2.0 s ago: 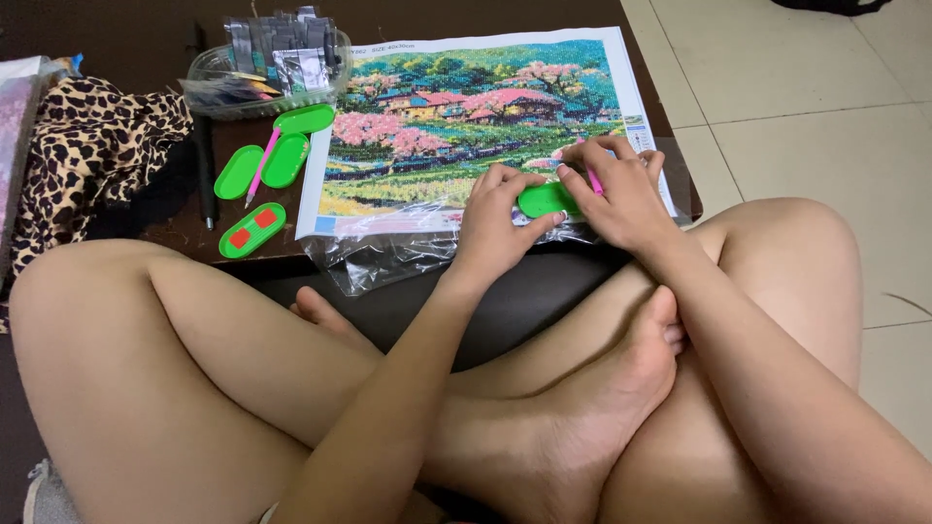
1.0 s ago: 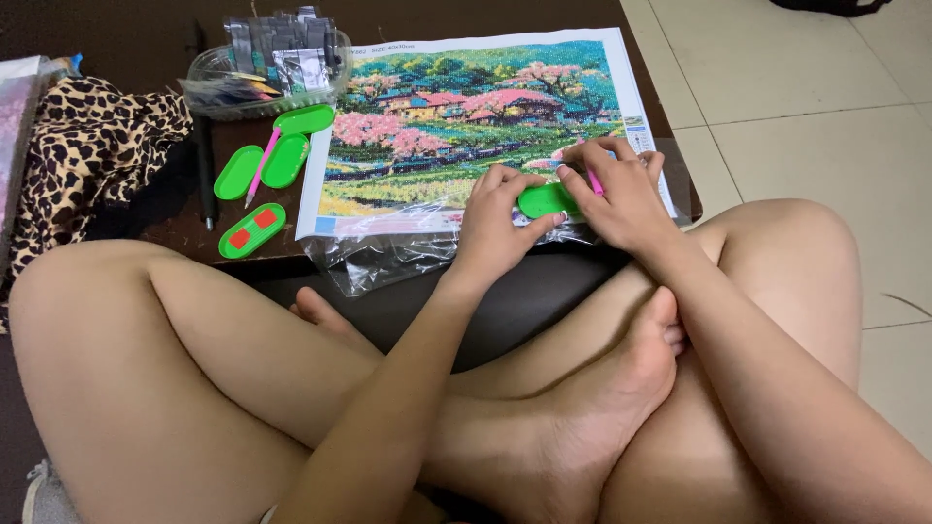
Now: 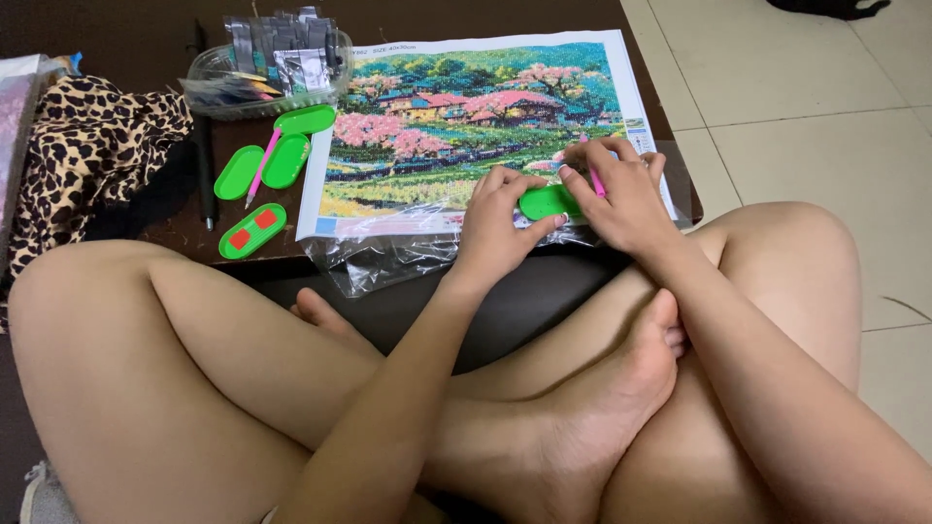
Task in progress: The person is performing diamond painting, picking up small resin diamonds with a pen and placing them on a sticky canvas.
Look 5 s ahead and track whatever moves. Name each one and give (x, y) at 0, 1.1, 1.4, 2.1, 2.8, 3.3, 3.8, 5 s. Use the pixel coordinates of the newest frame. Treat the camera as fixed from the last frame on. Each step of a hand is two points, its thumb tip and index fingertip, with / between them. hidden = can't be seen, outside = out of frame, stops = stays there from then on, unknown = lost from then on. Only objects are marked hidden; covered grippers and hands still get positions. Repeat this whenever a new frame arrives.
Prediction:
right hand: (562, 169)/(563, 161) (560, 171)/(562, 163) (561, 171)/(563, 162) (558, 181)/(563, 158) (567, 174)/(575, 163) (573, 172)/(581, 161) stops

